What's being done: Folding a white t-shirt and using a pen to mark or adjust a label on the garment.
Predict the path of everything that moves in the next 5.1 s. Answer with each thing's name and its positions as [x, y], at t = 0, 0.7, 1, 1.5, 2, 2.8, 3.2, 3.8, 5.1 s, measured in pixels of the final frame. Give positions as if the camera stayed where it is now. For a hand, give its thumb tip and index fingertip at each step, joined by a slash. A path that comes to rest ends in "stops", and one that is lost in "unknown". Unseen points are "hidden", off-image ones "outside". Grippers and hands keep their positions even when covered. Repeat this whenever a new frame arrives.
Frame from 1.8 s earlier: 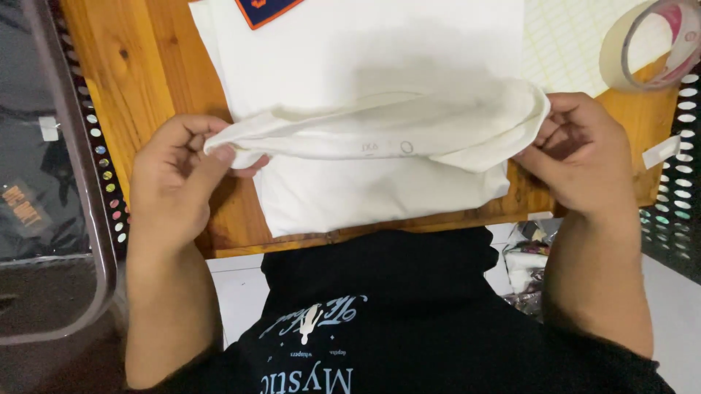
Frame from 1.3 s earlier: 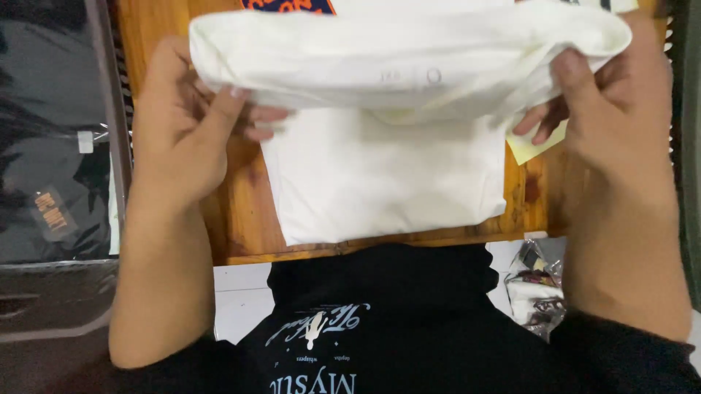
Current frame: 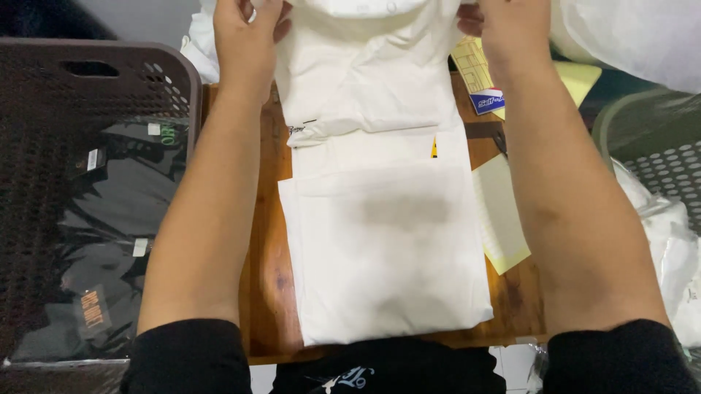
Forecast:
white printed t-shirt: [378, 175] [372, 165] [374, 168] [380, 195] [378, 233] [375, 230] [374, 224] [380, 223] [374, 217]
left hand: outside [295, 102]/[265, 80] [310, 233]/[274, 205] [314, 290]/[299, 244] [308, 363]/[308, 307] [319, 204]/[305, 194] [318, 190]/[297, 181] [356, 137]/[354, 139] [310, 209]/[275, 188]
right hand: outside [436, 120]/[454, 76] [453, 233]/[485, 191] [463, 270]/[473, 227] [465, 351]/[454, 301] [420, 183]/[437, 151] [429, 177]/[435, 140] [420, 170]/[416, 149] [431, 208]/[460, 170]

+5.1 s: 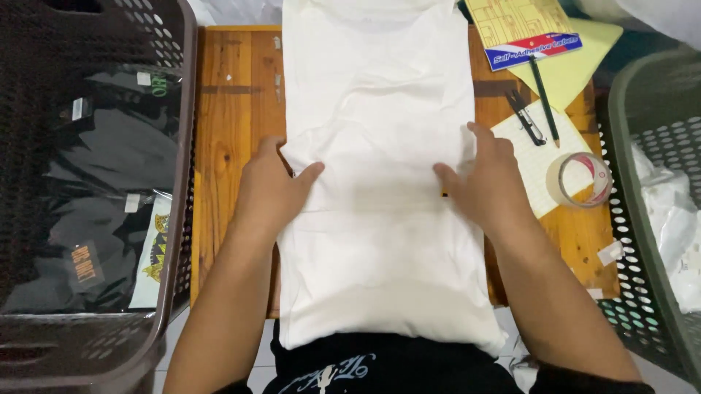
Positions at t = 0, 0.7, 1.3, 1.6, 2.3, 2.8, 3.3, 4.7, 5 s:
white printed t-shirt: [381, 175] [385, 178] [390, 196] [388, 214] [391, 211] [385, 186] [380, 179] [375, 156] [374, 156]
left hand: [315, 164]/[277, 142] [305, 106]/[278, 60] [335, 154]/[323, 105] [323, 207]/[316, 152] [313, 159]/[296, 120] [299, 62]/[289, 49] [315, 106]/[304, 92] [304, 177]/[276, 150] [301, 170]/[297, 157]
right hand: [441, 167]/[472, 129] [459, 94]/[471, 56] [462, 140]/[466, 85] [471, 200]/[472, 157] [492, 140]/[506, 125] [456, 47]/[480, 21] [439, 113]/[471, 52] [435, 165]/[461, 113] [434, 164]/[455, 128]

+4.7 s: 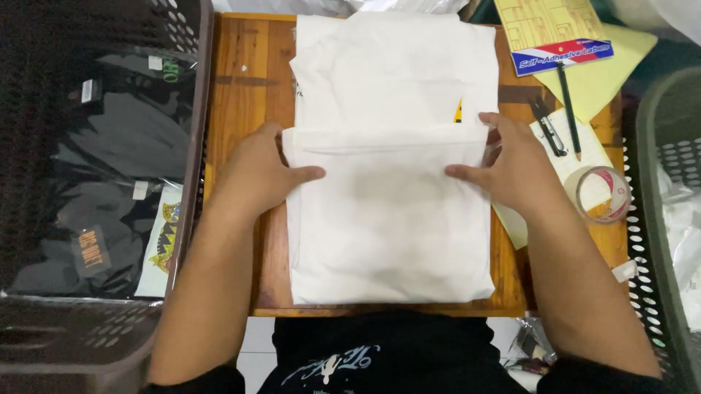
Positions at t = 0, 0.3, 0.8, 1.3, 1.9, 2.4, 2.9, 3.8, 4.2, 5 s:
white printed t-shirt: [392, 159] [391, 159] [397, 149] [408, 131] [396, 155] [398, 161] [401, 153] [397, 182] [400, 182] [403, 175]
left hand: [318, 177]/[290, 147] [315, 169]/[312, 155] [311, 108]/[303, 77] [310, 18]/[277, 4] [287, 235]/[312, 223] [303, 260]/[314, 238] [318, 214]/[297, 199] [326, 270]/[310, 240] [418, 272]/[416, 210] [367, 208]/[362, 160]
right hand: [454, 172]/[485, 120] [453, 171]/[477, 134] [477, 112]/[488, 90] [520, 73]/[532, 65] [486, 239]/[476, 221] [489, 250]/[483, 241] [482, 228]/[507, 199] [476, 280]/[474, 239] [468, 288]/[464, 248] [463, 207]/[470, 163]

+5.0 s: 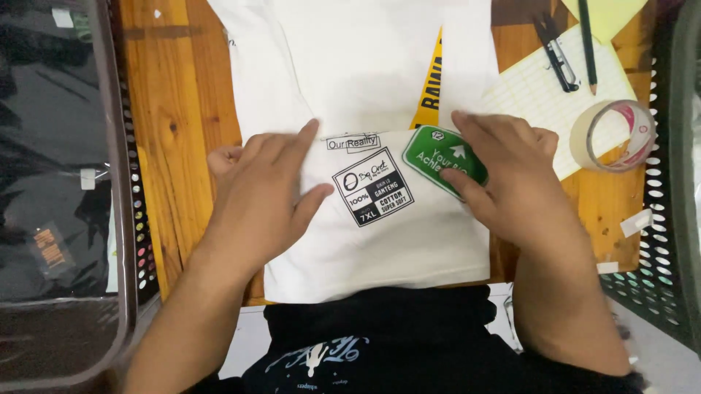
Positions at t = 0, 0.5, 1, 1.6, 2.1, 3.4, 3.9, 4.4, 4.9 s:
white printed t-shirt: [370, 142] [366, 176] [366, 187] [365, 179] [367, 148] [366, 147] [362, 144] [378, 128] [376, 135]
left hand: [329, 187]/[316, 128] [303, 313]/[325, 308] [307, 322]/[317, 317] [308, 311]/[315, 306] [287, 149]/[294, 137] [280, 235]/[268, 217] [242, 145]/[253, 158] [310, 141]/[272, 142] [298, 154]/[285, 137]
right hand: [447, 174]/[454, 118] [460, 290]/[447, 280] [466, 304]/[444, 286] [473, 298]/[452, 280] [479, 152]/[482, 135] [420, 242]/[405, 208] [441, 130]/[440, 118] [433, 204]/[438, 188] [438, 169]/[428, 164]

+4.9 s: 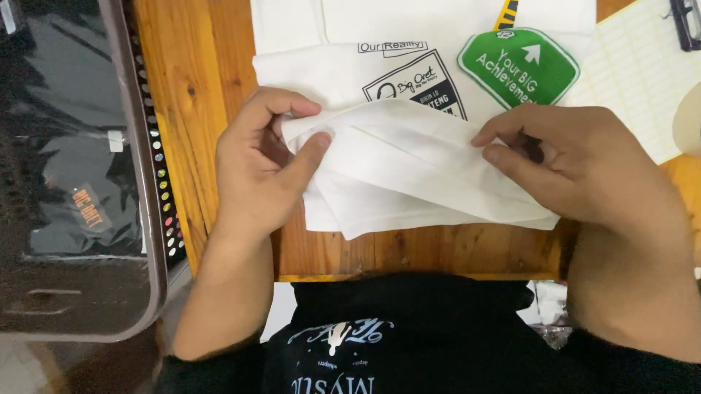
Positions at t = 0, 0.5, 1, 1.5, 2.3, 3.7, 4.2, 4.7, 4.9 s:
white printed t-shirt: [422, 109] [421, 115] [422, 115] [420, 113] [407, 123] [415, 111] [415, 103] [404, 111] [404, 106]
black thread snips: [687, 22] [687, 22] [687, 22] [687, 22] [687, 22] [687, 22] [687, 22] [644, 25] [626, 27]
left hand: [327, 132]/[313, 112] [308, 133]/[306, 112] [293, 115]/[305, 119] [307, 123]/[304, 105] [381, 187]/[376, 136] [408, 187]/[416, 186] [424, 182]/[422, 152] [408, 185]/[410, 146] [412, 186]/[413, 152]
right hand: [494, 153]/[482, 146] [513, 150]/[485, 134] [499, 144]/[486, 127] [493, 158]/[487, 124] [447, 195]/[451, 174] [493, 156]/[498, 115] unknown

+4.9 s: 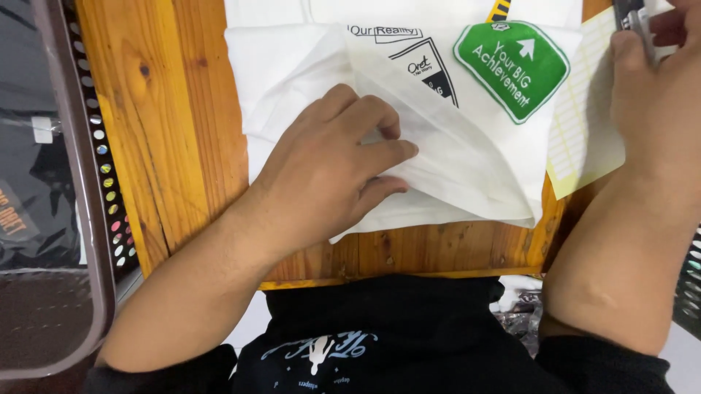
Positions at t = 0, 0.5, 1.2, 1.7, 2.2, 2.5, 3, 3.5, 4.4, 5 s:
white printed t-shirt: [400, 98] [394, 105] [400, 101] [408, 110] stops
black thread snips: [635, 24] [465, 189] [464, 178] [448, 177] [446, 186] [440, 178] [436, 177] stops
left hand: [406, 185]/[410, 149] [406, 186]/[403, 154] [411, 177]/[410, 169] [422, 174]/[408, 173] [417, 181]/[407, 176] [421, 180]/[417, 174] stops
right hand: [636, 30]/[665, 3] [478, 205]/[491, 161] [457, 197]/[474, 165] [450, 196]/[461, 174] [446, 200]/[463, 180] [443, 195]/[455, 176] [440, 192]/[452, 175] stops

